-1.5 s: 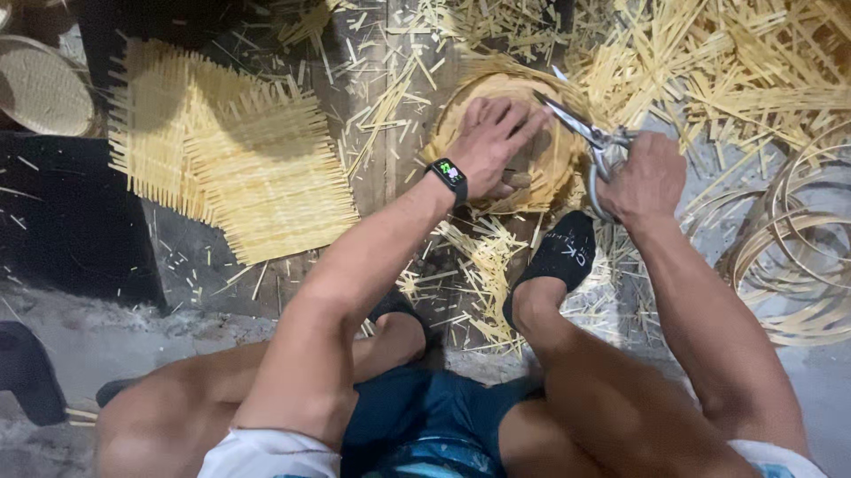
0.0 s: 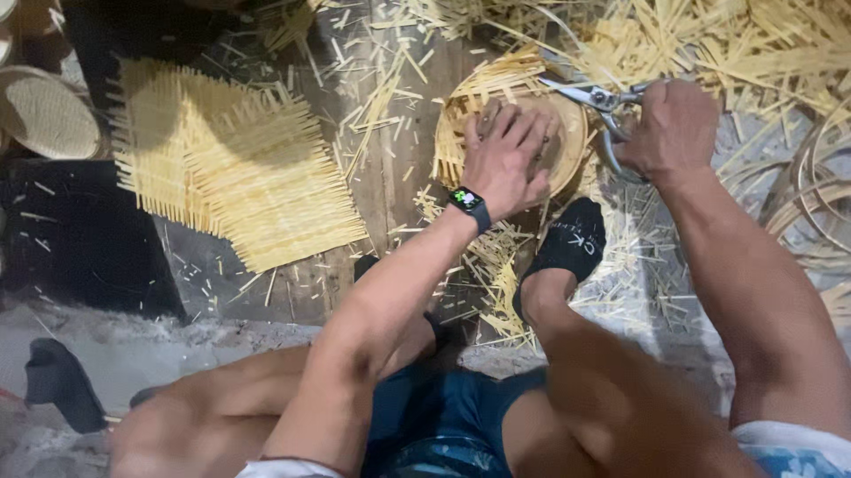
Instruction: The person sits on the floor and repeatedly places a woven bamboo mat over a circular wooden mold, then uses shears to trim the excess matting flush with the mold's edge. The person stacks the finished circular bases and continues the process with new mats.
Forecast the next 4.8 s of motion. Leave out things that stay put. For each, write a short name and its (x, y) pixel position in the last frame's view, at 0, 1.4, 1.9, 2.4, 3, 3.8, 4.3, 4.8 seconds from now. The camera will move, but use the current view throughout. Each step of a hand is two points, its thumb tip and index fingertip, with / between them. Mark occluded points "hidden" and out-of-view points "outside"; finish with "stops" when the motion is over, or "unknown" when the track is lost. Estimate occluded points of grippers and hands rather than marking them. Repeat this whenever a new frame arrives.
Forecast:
large metal shears: (605, 102) (605, 112) (585, 117) (607, 124) (698, 93) (711, 81) stops
round wooden mold: (516, 139) (510, 152) (503, 158) (494, 153) (497, 158) (498, 175) (497, 164) (508, 137)
round woven bamboo tray: (512, 133) (507, 149) (500, 156) (494, 153) (497, 157) (498, 172) (498, 164) (509, 139)
woven bamboo offcut strip: hidden (612, 113) (636, 115) (683, 106) (798, 91) hidden hidden hidden
left hand: (543, 176)/(546, 112) (523, 203)/(514, 108) (502, 186)/(537, 119) (512, 204)/(536, 142) (523, 183)/(539, 150) (532, 91)/(522, 81) (444, 143)/(434, 135) (467, 175)/(476, 172)
right hand: (623, 128)/(665, 120) (611, 131)/(637, 120) (620, 131)/(639, 131) (609, 135)/(639, 110) (679, 95)/(731, 84) (560, 165)/(563, 169) (557, 175)/(556, 178) (549, 181)/(543, 185)

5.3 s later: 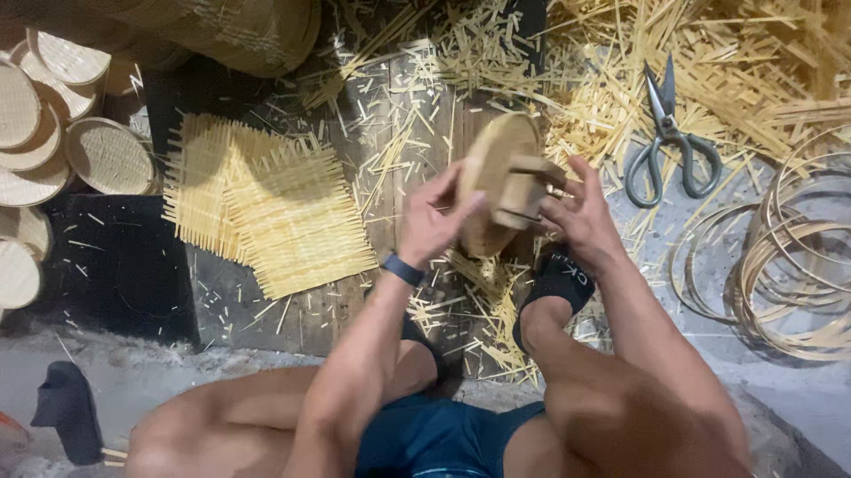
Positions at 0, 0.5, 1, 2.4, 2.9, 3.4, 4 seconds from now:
round wooden mold: (508, 186) (540, 192) (654, 201) (653, 194) (509, 160) (496, 151) (496, 151)
round woven bamboo tray: (489, 179) (490, 161) (452, 163) hidden hidden hidden hidden
woven bamboo mat: (299, 216) (299, 216) (299, 216) (299, 216) (299, 216) (292, 207) (232, 169)
left hand: (478, 200)/(461, 161) (448, 162)/(445, 171) (475, 178)/(462, 171) unknown
right hand: (538, 201)/(566, 163) (562, 192)/(546, 175) (632, 207)/(691, 177) (639, 194)/(704, 160) (566, 173)/(567, 150) (567, 195)/(559, 200) (589, 178)/(581, 180)

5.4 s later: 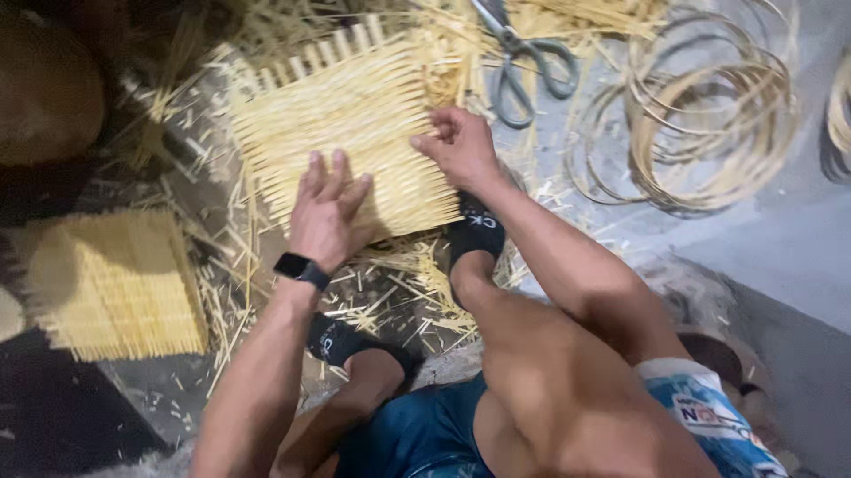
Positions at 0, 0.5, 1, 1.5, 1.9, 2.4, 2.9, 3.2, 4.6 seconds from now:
woven bamboo mat: (348, 139) (346, 149) (341, 140) (341, 140) (341, 140) (341, 140) (341, 140) (341, 140) (372, 120)
thin bamboo hoop: hidden hidden hidden (378, 88) (322, 70) (317, 86) (366, 127) (361, 128) (378, 124)
left hand: (375, 231)/(372, 173) (370, 241)/(366, 180) (369, 110)/(387, 110) (186, 102)/(231, 130) (164, 132)/(205, 139) (184, 127)/(208, 135) (290, 155)/(284, 150) (285, 155)/(278, 155) (322, 61)/(328, 57)
right hand: (426, 131)/(439, 115) (772, 112)/(792, 92) (664, 118)/(651, 96) outside outside/(372, 2) (417, 58)/(399, 63) (425, 103)/(432, 92) (419, 101)/(428, 91) (364, 229)/(338, 181)

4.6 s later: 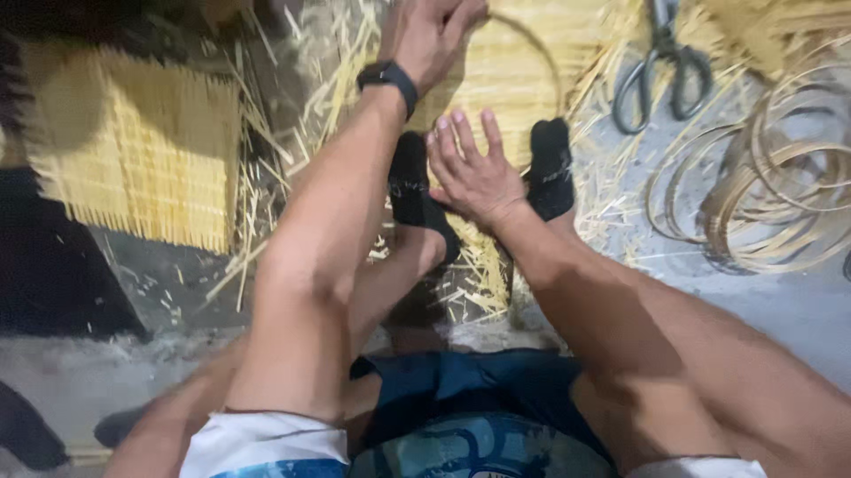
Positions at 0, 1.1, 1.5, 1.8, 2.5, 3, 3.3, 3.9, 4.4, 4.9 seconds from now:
large metal shears: (662, 50) (662, 50) (661, 45) (649, 65) (576, 116) (581, 91) (574, 90) (558, 85) (564, 84) (570, 88)
round wooden mold: hidden (465, 87) (450, 107) (449, 110) (468, 119) (475, 125) (468, 132) (479, 128) (473, 128) (459, 122)
woven bamboo mat: (499, 86) (465, 87) (456, 95) (453, 95) (474, 114) (479, 125) (468, 136) (476, 126) (472, 127) (458, 120)
thin bamboo hoop: (492, 90) (465, 87) (450, 109) (449, 110) (468, 119) (475, 125) (467, 132) (478, 128) (473, 128) (460, 122)
left hand: (476, 0)/outside (482, 52)/(455, 25) (417, 174)/(424, 154) (484, 133)/(447, 52) (521, 135)/(476, 72) (511, 155)/(496, 87) (493, 169)/(504, 104) (513, 162)/(481, 88) (501, 179)/(503, 95) (512, 150)/(475, 77)
right hand: (434, 194)/(432, 137) (732, 102)/(750, 101) (623, 108)/(665, 78) (618, 110)/(643, 88) (579, 141)/(603, 133) (583, 118)/(607, 93) (581, 103)/(600, 88) (581, 105)/(605, 82) (579, 102)/(602, 82) (583, 109)/(593, 73)

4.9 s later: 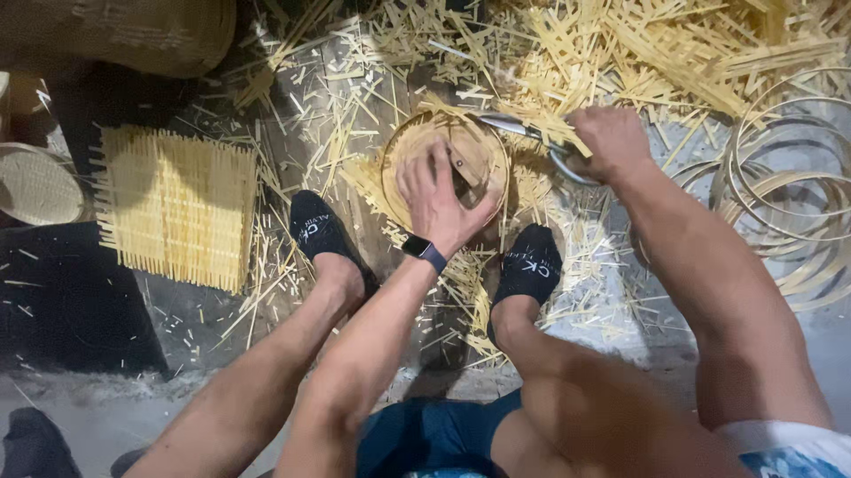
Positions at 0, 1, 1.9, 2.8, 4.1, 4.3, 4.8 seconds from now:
large metal shears: (548, 138) (513, 132) (542, 142) (642, 123) stops
round wooden mold: (445, 173) (448, 183) (457, 183) (456, 198) (456, 195) (458, 194) (460, 188)
woven bamboo mat: (444, 171) (448, 180) (457, 183) (459, 193) (457, 197) (458, 194) (460, 188)
thin bamboo hoop: (445, 173) (448, 183) (457, 183) (459, 193) (457, 197) (458, 194) (460, 188)
left hand: (492, 195)/(449, 132) (468, 226)/(487, 167) (480, 220)/(478, 152) (454, 128)/(443, 127) (394, 191)/(392, 187) (425, 228)/(432, 222) (440, 236)/(440, 227)
right hand: (567, 156)/(572, 124) (547, 145)/(564, 124) (562, 146)/(580, 134) (563, 174)/(584, 153) (512, 192)/(516, 194) (514, 207)/(513, 212) (513, 203)/(511, 212)

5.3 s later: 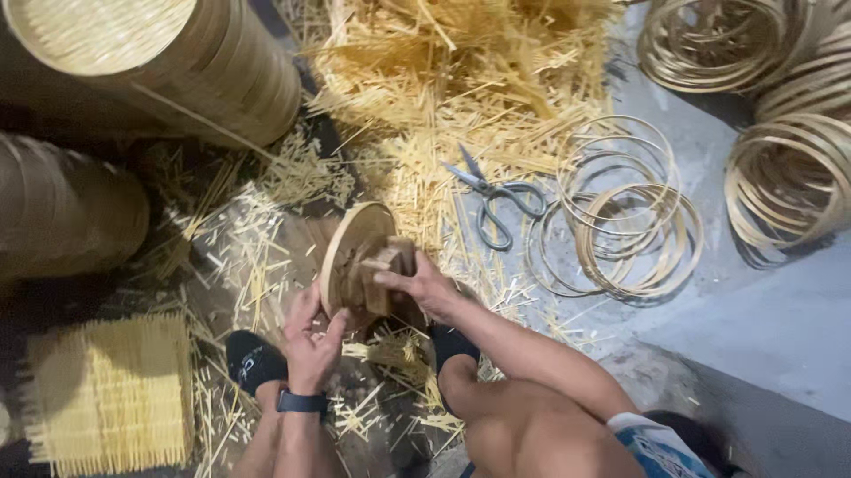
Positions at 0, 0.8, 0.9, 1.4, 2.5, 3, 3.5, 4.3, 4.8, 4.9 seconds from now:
round wooden mold: (370, 272) (431, 233) (461, 224) (472, 221) (471, 221) (469, 218) (465, 215) (357, 248) stops
woven bamboo mat: (351, 259) (336, 277) (338, 276) (330, 243) (361, 59) hidden hidden hidden hidden hidden
thin bamboo hoop: (354, 262) (336, 277) (338, 276) (330, 243) (361, 59) hidden hidden hidden hidden hidden
woven bamboo mat: (110, 394) (110, 394) (110, 394) (110, 394) (110, 394) (110, 394) (110, 394) (87, 371) (44, 386) outside
left hand: (337, 307)/(321, 285) (271, 264)/(285, 275) (272, 259)/(278, 262) (390, 273)/(374, 256) (322, 135)/(344, 123) unknown
right hand: (380, 282)/(395, 243) (442, 237)/(464, 208) (453, 238)/(489, 191) (462, 242)/(488, 185) (455, 238)/(483, 183) (453, 240)/(483, 183) (452, 225)/(486, 173) (422, 244)/(420, 260) (429, 247)/(424, 258) (433, 239)/(427, 249)

